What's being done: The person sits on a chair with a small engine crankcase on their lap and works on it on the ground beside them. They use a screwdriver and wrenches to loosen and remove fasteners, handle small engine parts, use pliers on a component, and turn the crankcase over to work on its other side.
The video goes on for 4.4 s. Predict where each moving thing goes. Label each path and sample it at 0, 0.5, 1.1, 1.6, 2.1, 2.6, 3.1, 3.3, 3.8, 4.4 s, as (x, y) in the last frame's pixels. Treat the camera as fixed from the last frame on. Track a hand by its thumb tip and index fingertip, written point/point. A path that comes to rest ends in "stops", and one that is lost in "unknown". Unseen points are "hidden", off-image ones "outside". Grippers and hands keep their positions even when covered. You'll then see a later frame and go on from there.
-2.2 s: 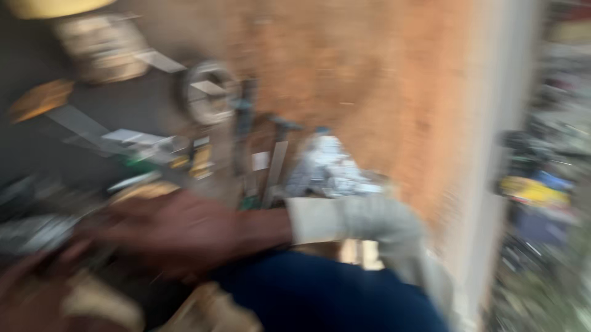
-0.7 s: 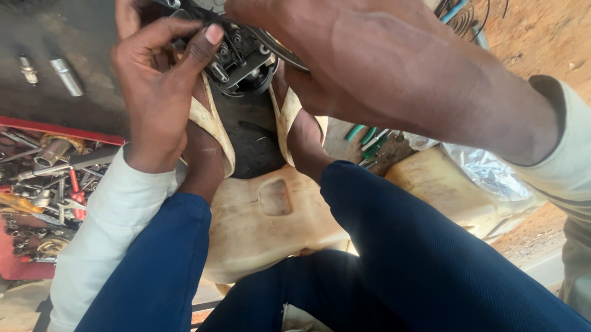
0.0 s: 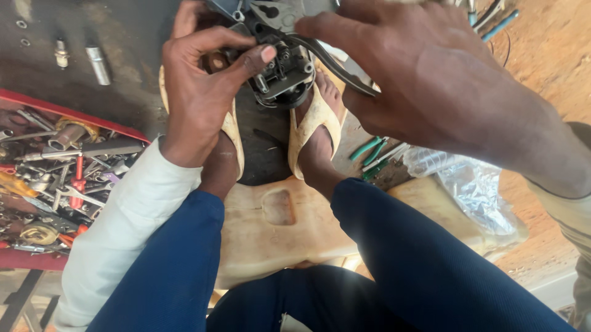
gray metal combination pliers: (312, 44) (335, 54) (345, 57) (371, 23) (340, 54) (367, 11) (353, 32) (328, 51) (356, 31) (388, 26)
small engine crankcase: (272, 51) (258, 44) (254, 41) (247, 45) (242, 42) (245, 44) (244, 44) (243, 47) (243, 46) (226, 54)
round black engine pulley: (290, 100) (293, 98) (296, 96) (295, 96) (294, 95) (296, 95) (295, 95) (295, 95) (292, 92) (290, 86)
left hand: (271, 56)/(254, 50) (278, 56)/(262, 47) (283, 56)/(266, 45) (280, 57)/(261, 40) (278, 57)/(261, 41) (283, 56)/(264, 40) (284, 56)/(264, 44) (282, 55)/(261, 44) (279, 52)/(258, 42) (261, 23)/(238, 12)
right hand: (354, 88)/(325, 34) (363, 93)/(300, 25) (378, 85)/(329, 16) (387, 76)/(363, 3) (397, 100)/(361, 39) (388, 81)/(347, 1) (386, 87)/(335, 17) (381, 84)/(328, 29) (427, 91)/(395, 42) (412, 115)/(395, 29)

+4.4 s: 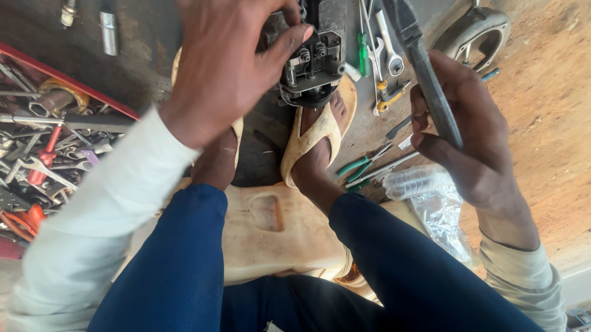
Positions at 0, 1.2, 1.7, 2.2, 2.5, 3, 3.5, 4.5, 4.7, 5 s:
gray metal combination pliers: (420, 63) (404, 68) (402, 73) (405, 81) (399, 71) (389, 70) (401, 88) (380, 74) (409, 68) (404, 63)
small engine crankcase: (309, 51) (309, 51) (309, 51) (309, 51) (309, 51) (309, 51) (309, 51) (296, 23) (292, 23) (285, 26)
left hand: (309, 34)/(289, 18) (331, 23)/(334, 9) (345, 19)/(357, 15) (354, 24)/(360, 21) (351, 9)/(357, 8) (335, 19)/(350, 12) (353, 12)/(354, 8) (287, 34)/outside (287, 44)/(303, 0) (288, 49)/outside
right hand: (425, 146)/(427, 67) (415, 141)/(401, 65) (406, 132)/(400, 60) (403, 128)/(399, 60) (401, 129)/(398, 60) (397, 129)/(391, 66) (397, 128)/(394, 64) (416, 134)/(406, 76) (424, 118)/(430, 62) (439, 116)/(428, 54)

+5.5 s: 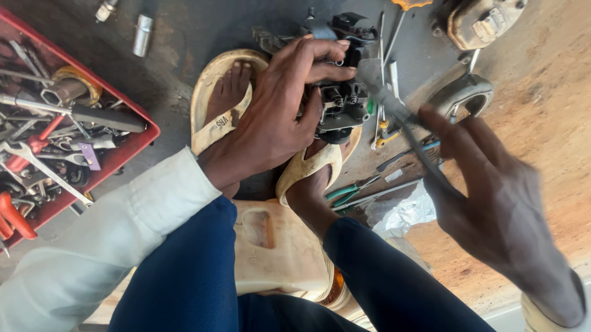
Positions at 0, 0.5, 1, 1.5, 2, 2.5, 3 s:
gray metal combination pliers: (406, 122) (457, 98) (407, 117) (446, 92) (400, 122) (477, 87) (402, 115)
left hand: (315, 91)/(342, 54) (308, 98)/(338, 60) (310, 95)/(336, 52) (309, 96)/(331, 57) (310, 97)/(329, 52) (309, 95)/(326, 49) (321, 91)/(331, 52)
right hand: (433, 162)/(434, 108) (445, 157)/(454, 111) (445, 152)/(444, 125) (443, 141)/(453, 119) (439, 152)/(434, 123) (459, 130)/(462, 103) (443, 146)/(444, 126)

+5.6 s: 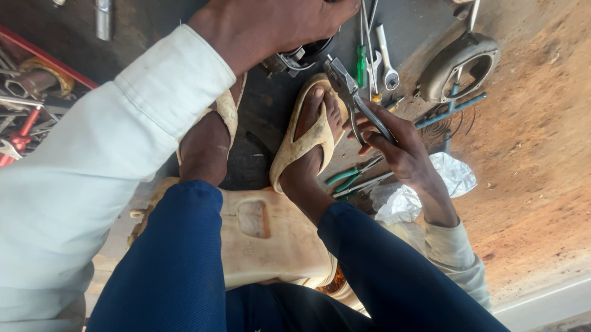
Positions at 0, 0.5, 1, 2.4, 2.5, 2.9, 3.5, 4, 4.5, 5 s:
gray metal combination pliers: (356, 101) (357, 100) (361, 91) (336, 102) (335, 100) (339, 165) (393, 105) (391, 85) outside outside
small engine crankcase: hidden (292, 23) (282, 0) outside outside outside outside outside outside outside
right hand: (368, 136)/(359, 97) (367, 132)/(358, 94) (364, 117)/(356, 80) (318, 142)/(328, 134) (322, 144)/(333, 136) (335, 179)/(341, 170) (354, 133)/(361, 126) (351, 114)/(360, 112) outside outside

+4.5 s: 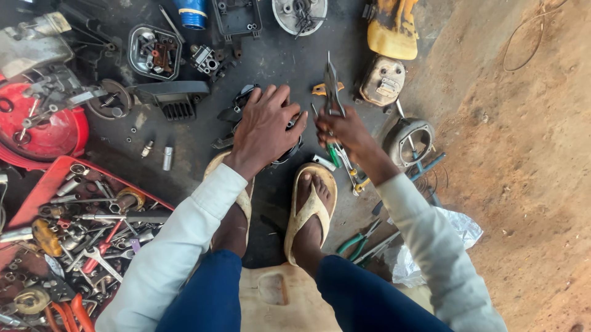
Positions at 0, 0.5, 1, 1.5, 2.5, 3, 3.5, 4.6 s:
gray metal combination pliers: (332, 95) (315, 74) (324, 82) (355, 124) (348, 129) stops
left hand: (306, 116)/(293, 115) (306, 117)/(299, 112) (307, 117)/(294, 117) (272, 77)/(279, 92) (289, 91)/(281, 97) (294, 96)/(282, 102) stops
right hand: (313, 113)/(316, 113) (299, 68)/(292, 74) (315, 93)/(306, 83) (356, 148)/(363, 122) (298, 156)/(301, 142) (299, 157)/(302, 148) (295, 159)/(302, 143) (305, 145)/(303, 141)

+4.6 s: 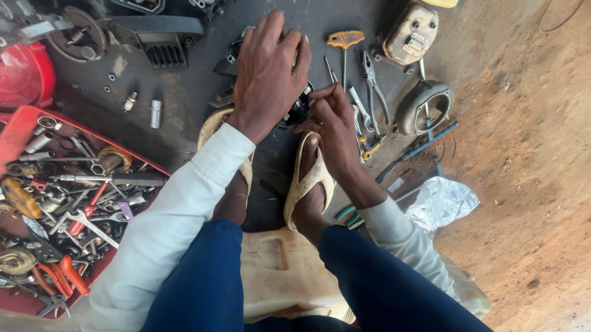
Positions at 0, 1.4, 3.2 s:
round black engine pulley: (301, 111) (304, 106) (352, 106)
right hand: (316, 103)/(313, 98) (311, 124)/(300, 107) (295, 179)/(303, 174)

